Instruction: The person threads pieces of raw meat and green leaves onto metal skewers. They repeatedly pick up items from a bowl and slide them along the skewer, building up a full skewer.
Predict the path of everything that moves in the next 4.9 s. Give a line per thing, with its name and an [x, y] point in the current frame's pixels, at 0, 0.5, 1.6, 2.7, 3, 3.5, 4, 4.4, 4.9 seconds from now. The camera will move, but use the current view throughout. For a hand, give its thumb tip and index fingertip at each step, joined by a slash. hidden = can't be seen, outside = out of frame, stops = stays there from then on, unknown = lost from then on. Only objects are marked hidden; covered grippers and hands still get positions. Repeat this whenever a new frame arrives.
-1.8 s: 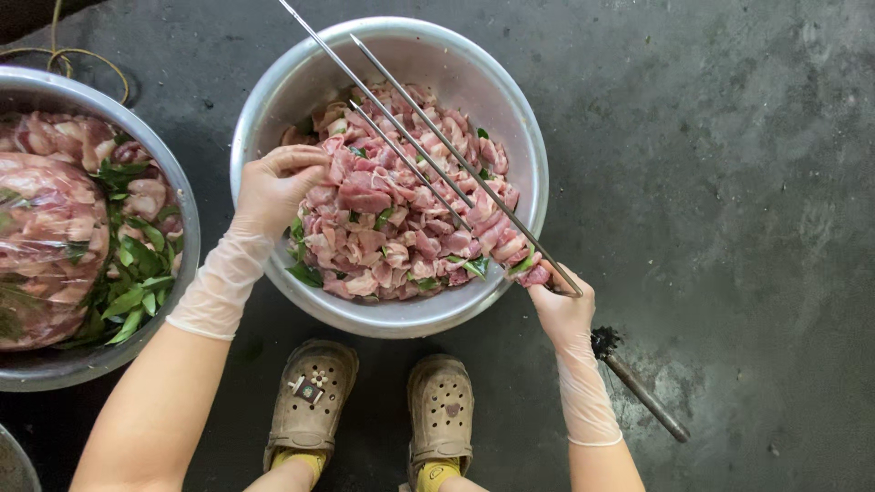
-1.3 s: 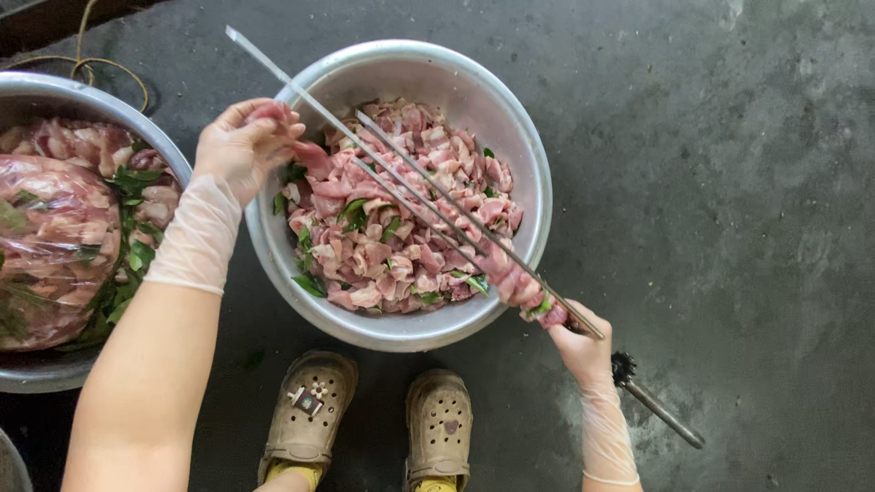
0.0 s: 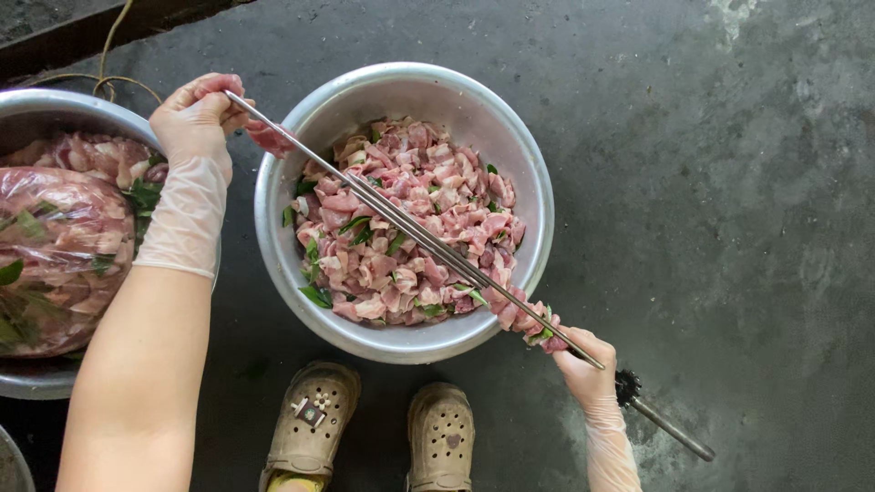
long multi-pronged metal skewer: [465, 269] [457, 264] [471, 258] [460, 268] [461, 266] [479, 247] [471, 243] stops
long strip of raw meat: [260, 131] [257, 126] [318, 144] [242, 107] [243, 107] [391, 167] hidden hidden hidden
left hand: [226, 94]/[227, 79] [220, 96]/[234, 74] [274, 123]/[278, 117] [212, 74]/[230, 78] [213, 72]/[235, 74] [362, 214]/[354, 210] [356, 247]/[358, 245] [377, 266]/[381, 263] [387, 277]/[373, 280]

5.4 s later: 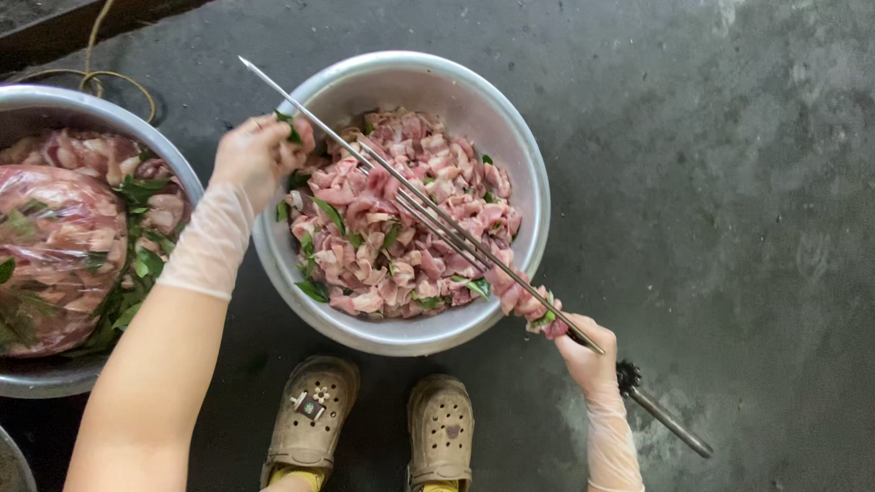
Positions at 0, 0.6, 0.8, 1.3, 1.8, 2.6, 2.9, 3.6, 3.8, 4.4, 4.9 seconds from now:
long multi-pronged metal skewer: [473, 254] [471, 261] [470, 263] [462, 247] [469, 257] [470, 265] [470, 267] [477, 273] [469, 260] [478, 245] [474, 238]
small dark green leaf: [288, 127] [224, 71] [235, 84] [312, 115] [314, 130] [310, 144] [306, 152] [308, 150] hidden hidden hidden
pink piece of raw meat: [302, 134] [241, 77] [242, 78] [303, 105] [305, 112] [260, 102] [247, 100] [252, 92] hidden hidden hidden
left hand: [286, 128]/[293, 121] [236, 88]/[240, 73] [231, 89]/[240, 71] [304, 129]/[285, 66] [288, 98]/[307, 98] [242, 89]/[249, 87] [221, 76]/[223, 70] [236, 68]/[248, 70] [333, 132]/[345, 136] [328, 210]/[336, 204] [335, 203]/[340, 193]

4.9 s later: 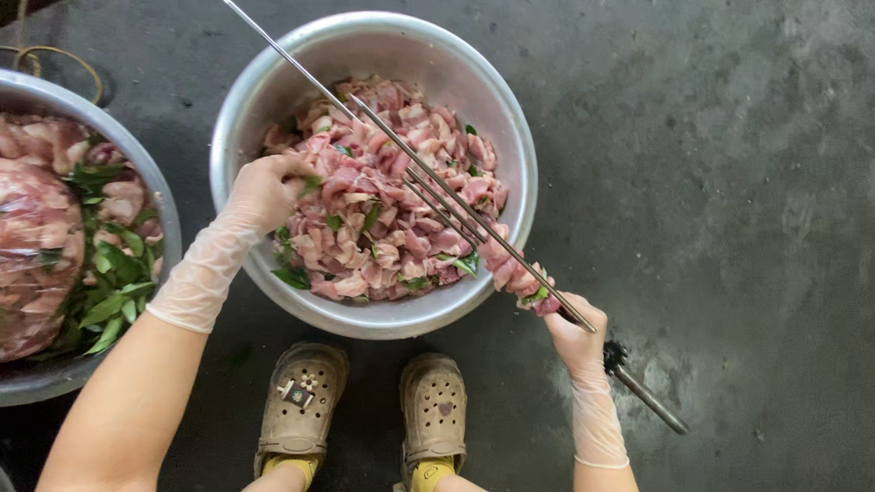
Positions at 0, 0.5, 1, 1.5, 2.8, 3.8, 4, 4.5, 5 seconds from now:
long multi-pronged metal skewer: [457, 213] [457, 212] [457, 222] [462, 230] [460, 247] [474, 235] [469, 232] [478, 239] [473, 247]
broad green leaf: [312, 182] [312, 168] [269, 136] [278, 164] [188, 76] hidden hidden hidden hidden
pale piece of raw meat: hidden hidden hidden hidden hidden hidden hidden [241, 91] [197, 50]
left hand: [308, 183]/[312, 172] [306, 172]/[313, 161] [269, 146]/[266, 116] [283, 160]/[281, 148] [175, 42]/[182, 42] [304, 152]/[302, 150] [310, 166]/[305, 170] [241, 84]/[257, 84] [201, 61]/[208, 51]

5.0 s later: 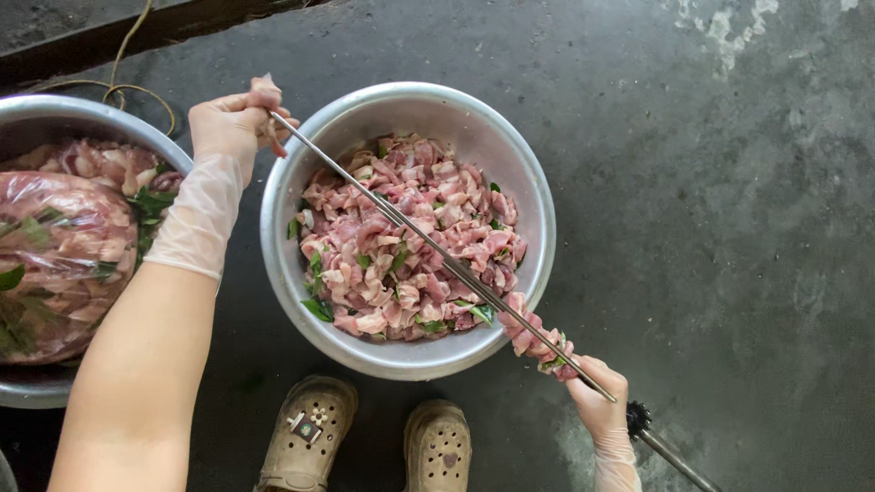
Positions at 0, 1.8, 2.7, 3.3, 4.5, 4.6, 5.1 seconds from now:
long multi-pronged metal skewer: [491, 297] [485, 277] [494, 309] [498, 321] [495, 305] [488, 294] [496, 297]
pale piece of raw meat: [267, 101] hidden [291, 134] [280, 140] hidden hidden hidden
left hand: [268, 110]/[276, 103] [437, 208]/[444, 197] [295, 139]/[297, 126] [271, 145]/[281, 129] [307, 153]/[307, 136] [307, 170]/[309, 158] [378, 194]/[378, 193]
right hand: [568, 373]/[565, 362] [540, 357]/[541, 351] [568, 382]/[565, 370] [573, 384]/[572, 372] [562, 375]/[559, 366] [562, 374]/[559, 366] [567, 376]/[567, 370]

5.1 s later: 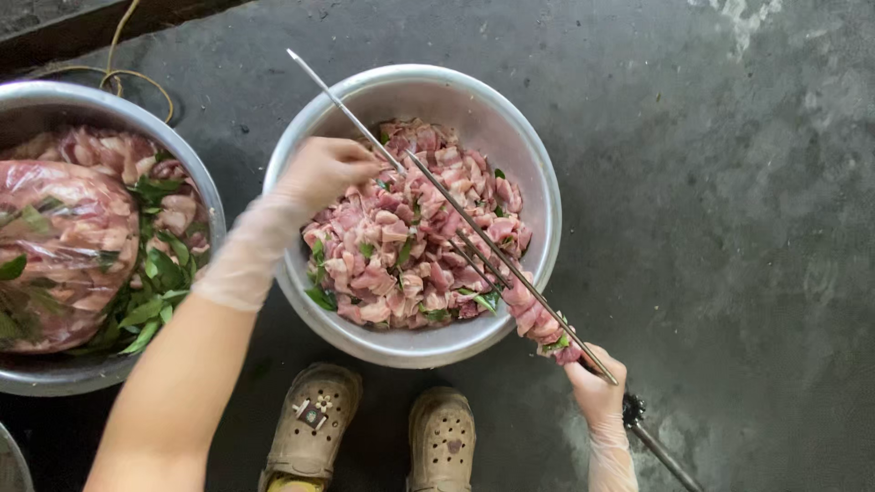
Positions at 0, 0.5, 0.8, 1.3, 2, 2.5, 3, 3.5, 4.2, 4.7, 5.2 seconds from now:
long multi-pronged metal skewer: [498, 277] [503, 277] [491, 281] [491, 287] [485, 287] [477, 295] [474, 297] [470, 266] [463, 252] [503, 255] [513, 264]
folded green leaf: hidden hidden [323, 168] [279, 124] [259, 107] [252, 119] [233, 106] hidden hidden hidden hidden
left hand: [374, 171]/[375, 172] [398, 224]/[400, 220] [318, 174]/[327, 172] [282, 136]/[283, 125] [255, 99]/[261, 93] [250, 99]/[250, 102] [220, 79]/[224, 90] [285, 110]/[299, 116] [413, 203]/[414, 196] [177, 221]/[178, 224] [373, 268]/[374, 269]
right hand: [569, 356]/[569, 350] [567, 359]/[567, 348] [567, 360]/[565, 357] [568, 360]/[568, 349] [568, 362]/[563, 351] [560, 367]/[558, 360] [568, 381]/[568, 370] [553, 346]/[553, 334] [529, 337]/[527, 329] [552, 323]/[553, 313] [552, 334]/[552, 322]

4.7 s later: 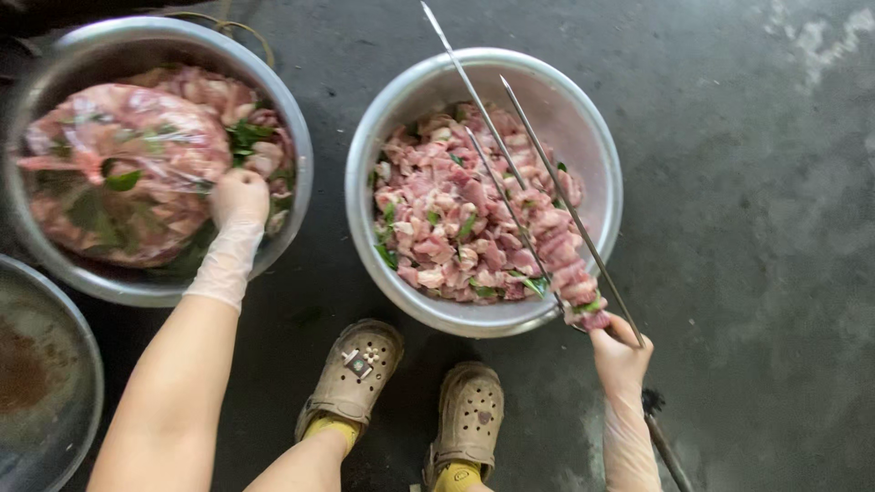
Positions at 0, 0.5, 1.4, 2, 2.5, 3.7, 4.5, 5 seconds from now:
long multi-pronged metal skewer: [556, 250] [566, 260] [539, 264] [538, 287] [536, 285] [538, 284] [538, 286] [542, 280]
fatty slice of raw meat: hidden hidden [425, 185] [362, 107] [354, 78] [439, 97] [416, 111] [419, 105]
left hand: [259, 168]/[258, 171] [431, 242]/[431, 244] [427, 186]/[437, 180] [363, 104]/[365, 95] [351, 73]/[359, 58] [394, 70]/[401, 75] [400, 132]/[403, 136] [356, 127]/[361, 120]
right hand: [597, 324]/[598, 314] [596, 334]/[597, 322] [595, 351]/[599, 337] [602, 362]/[602, 351] [599, 363]/[599, 351] [600, 367]/[604, 354] stops

